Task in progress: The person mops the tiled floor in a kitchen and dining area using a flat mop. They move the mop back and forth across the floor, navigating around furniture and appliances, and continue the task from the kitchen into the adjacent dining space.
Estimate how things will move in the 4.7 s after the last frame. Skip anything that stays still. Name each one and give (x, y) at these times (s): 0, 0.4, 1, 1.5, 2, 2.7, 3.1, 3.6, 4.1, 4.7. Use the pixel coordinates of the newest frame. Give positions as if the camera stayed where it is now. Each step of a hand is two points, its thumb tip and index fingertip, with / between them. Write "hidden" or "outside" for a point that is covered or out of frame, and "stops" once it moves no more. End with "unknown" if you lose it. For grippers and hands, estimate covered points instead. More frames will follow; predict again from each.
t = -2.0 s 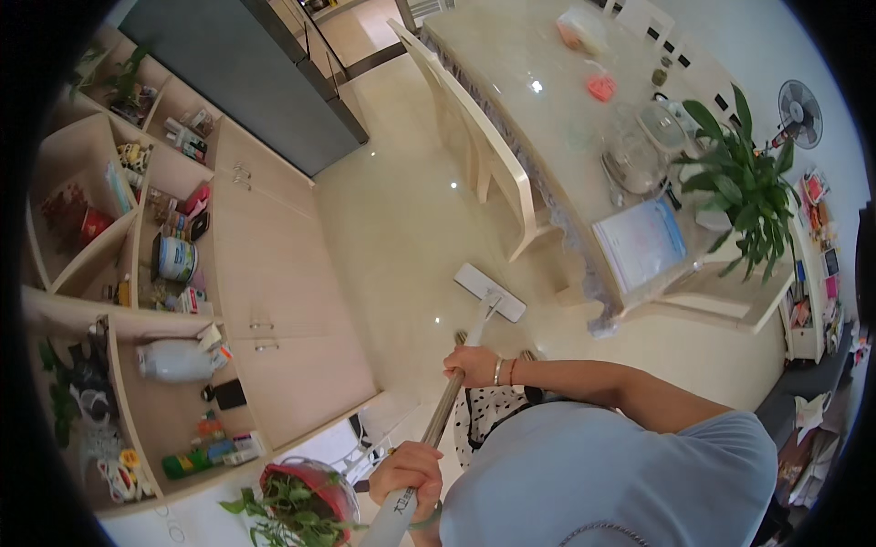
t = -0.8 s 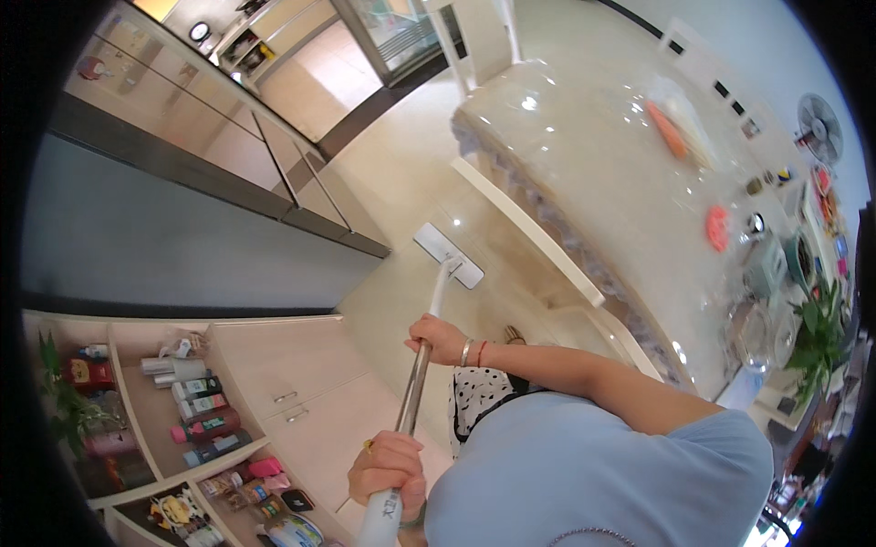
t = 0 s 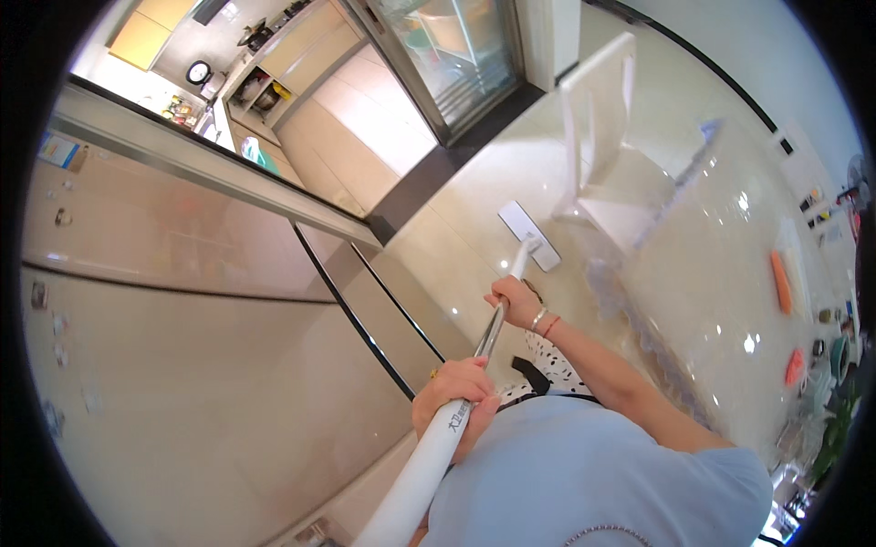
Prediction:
white flat mop with metal pole: (494, 325) (423, 234) (319, 128) (320, 76) (331, 53) (335, 38) (333, 29) (309, 41) (282, 71) (294, 53)
left hand: (502, 394)/(487, 394) (389, 228)/(374, 227) (288, 104)/(279, 104) (293, 53)/(287, 58) (307, 33)/(300, 36) (314, 20)/(308, 20) (314, 13)/(309, 14) (286, 26)/(282, 27) (258, 47)/(257, 47) (277, 37)/(273, 38)
right hand: (489, 296)/(503, 300) (437, 241)/(448, 243) (337, 153)/(347, 149) (334, 98)/(345, 98) (350, 72)/(354, 72) (359, 51)/(360, 55) (352, 43)/(353, 45) (321, 59)/(324, 59) (291, 97)/(294, 95) (305, 71)/(310, 68)

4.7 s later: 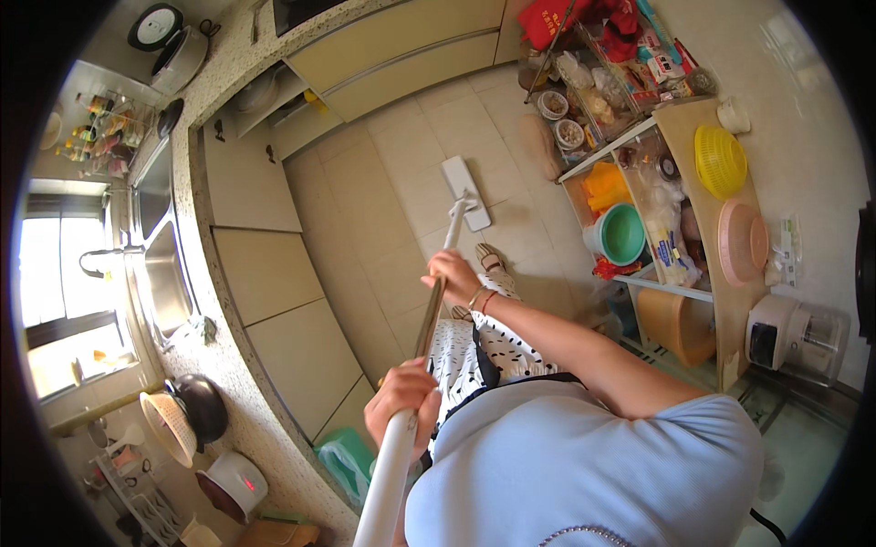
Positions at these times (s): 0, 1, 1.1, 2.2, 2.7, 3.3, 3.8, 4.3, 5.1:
white flat mop with metal pole: (434, 304) (485, 81) (479, 79) (328, 254) (332, 335) (331, 180) (285, 160) (257, 173) (250, 187)
left hand: (440, 389)/(426, 401) (491, 68)/(480, 63) (483, 63)/(472, 58) (292, 290)/(295, 302) (275, 380)/(278, 401) (298, 187)/(285, 205) (218, 155)/(214, 166) (206, 169)/(202, 179) (199, 191)/(199, 192)
right hand: (424, 280)/(436, 275) (479, 93)/(483, 95) (476, 93)/(481, 95) (353, 256)/(349, 249) (373, 325)/(368, 323) (357, 178)/(357, 168) (323, 155)/(325, 152) (282, 169)/(286, 169) (286, 188)/(288, 186)

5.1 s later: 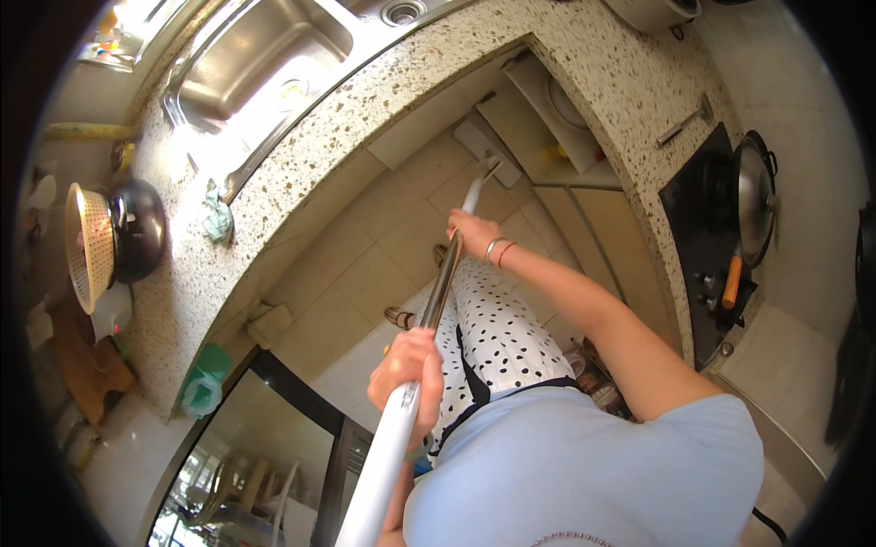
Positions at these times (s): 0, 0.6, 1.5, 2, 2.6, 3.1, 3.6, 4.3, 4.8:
white flat mop with metal pole: (448, 267) (435, 298) (375, 383) (417, 319) (382, 388) (385, 381) (386, 398) (364, 440) (434, 345)
left hand: (434, 357)/(434, 373) (436, 423)/(417, 443) (368, 497)/(364, 506) (408, 405)/(402, 417) (377, 493)/(371, 502) (375, 478)/(373, 484) (384, 498)/(381, 503) (373, 536)/(377, 539) (429, 428)/(421, 440)
right hand: (450, 234)/(454, 232) (432, 260)/(441, 259) (388, 352)/(386, 345) (428, 276)/(430, 272) (399, 349)/(396, 341) (402, 333)/(398, 328) (400, 352)/(397, 346) (373, 406)/(370, 399) (440, 293)/(444, 290)

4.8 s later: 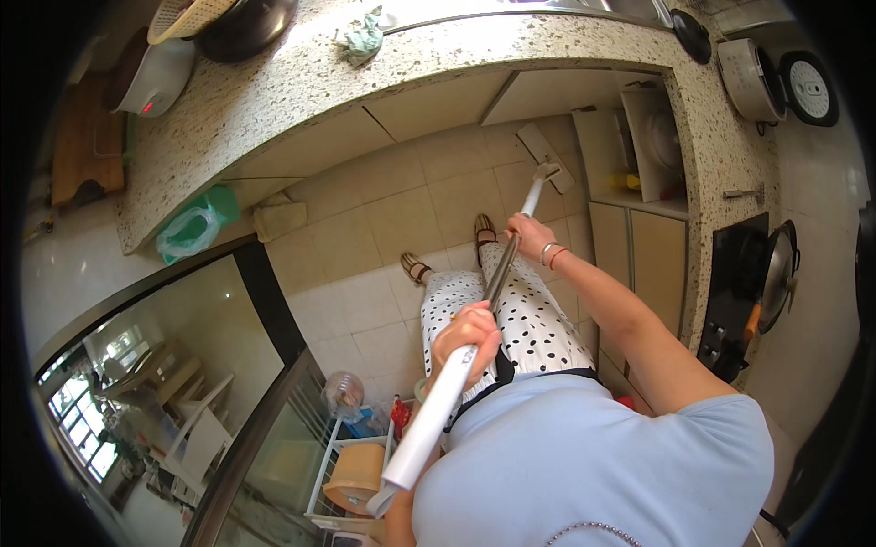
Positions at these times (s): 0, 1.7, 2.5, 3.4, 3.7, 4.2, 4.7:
white flat mop with metal pole: (504, 267) (388, 358) (422, 339) (492, 314) (387, 357) (482, 326) (428, 328)
left hand: (498, 334)/(485, 345) (399, 480)/(386, 484) (403, 450)/(395, 461) (481, 391)/(473, 401) (398, 474)/(387, 483) (491, 425)/(471, 428) (408, 423)/(400, 433)
right hand: (506, 234)/(510, 234) (385, 326)/(389, 321) (422, 303)/(423, 304) (494, 278)/(495, 280) (385, 313)/(387, 311) (479, 286)/(484, 286) (440, 289)/(442, 290)

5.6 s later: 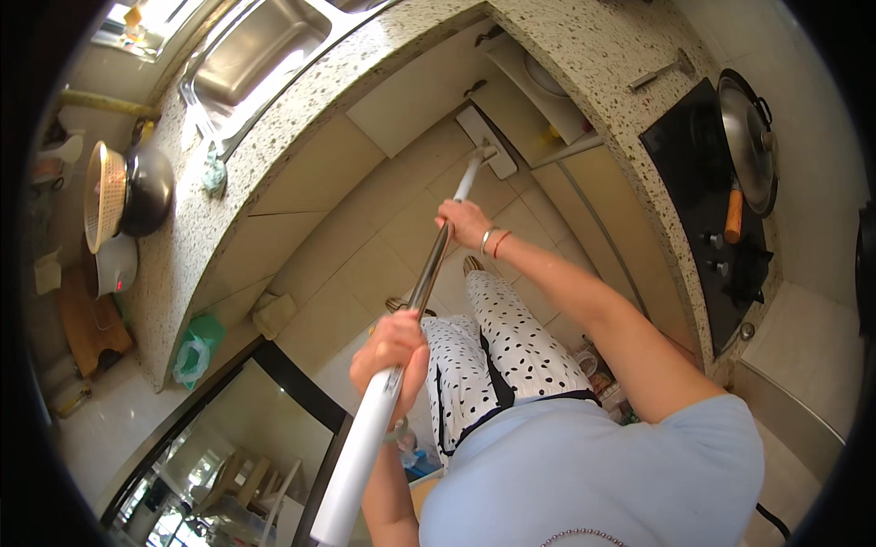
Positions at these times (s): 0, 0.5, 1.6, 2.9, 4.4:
white flat mop with metal pole: (435, 254) (451, 210) (515, 305) (413, 417) (580, 393)
left hand: (426, 350)/(413, 363) (450, 273)/(438, 290) (502, 388)/(486, 400) (394, 514)/(386, 515) (570, 451)/(564, 455)
right hand: (437, 222)/(443, 223) (442, 187)/(455, 186) (505, 281)/(511, 285) (405, 374)/(413, 380) (564, 364)/(570, 369)

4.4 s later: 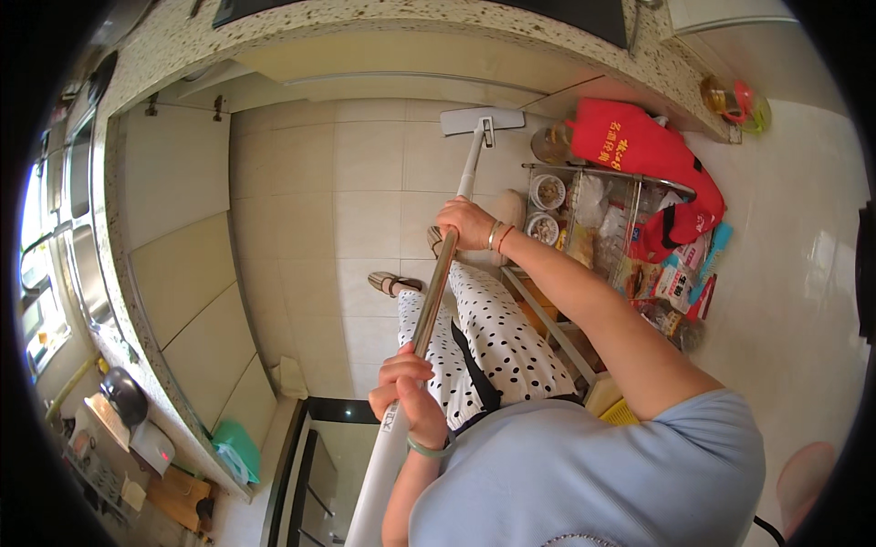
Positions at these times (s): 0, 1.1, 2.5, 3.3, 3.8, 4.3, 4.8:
white flat mop with metal pole: (443, 263) (339, 397) (343, 437) (384, 381) (362, 433) (383, 445) (363, 452)
left hand: (400, 377)/(407, 384) (323, 507)/(317, 513) (348, 533)/(344, 539) (376, 473)/(374, 481) (338, 514)/(336, 519) (357, 506)/(351, 512) (341, 515)/(331, 522)
right hand: (445, 234)/(454, 234) (343, 350)/(355, 351) (344, 392)/(354, 389) (394, 326)/(399, 327) (370, 387)/(377, 391) (399, 396)/(405, 401) (374, 405)/(382, 411)

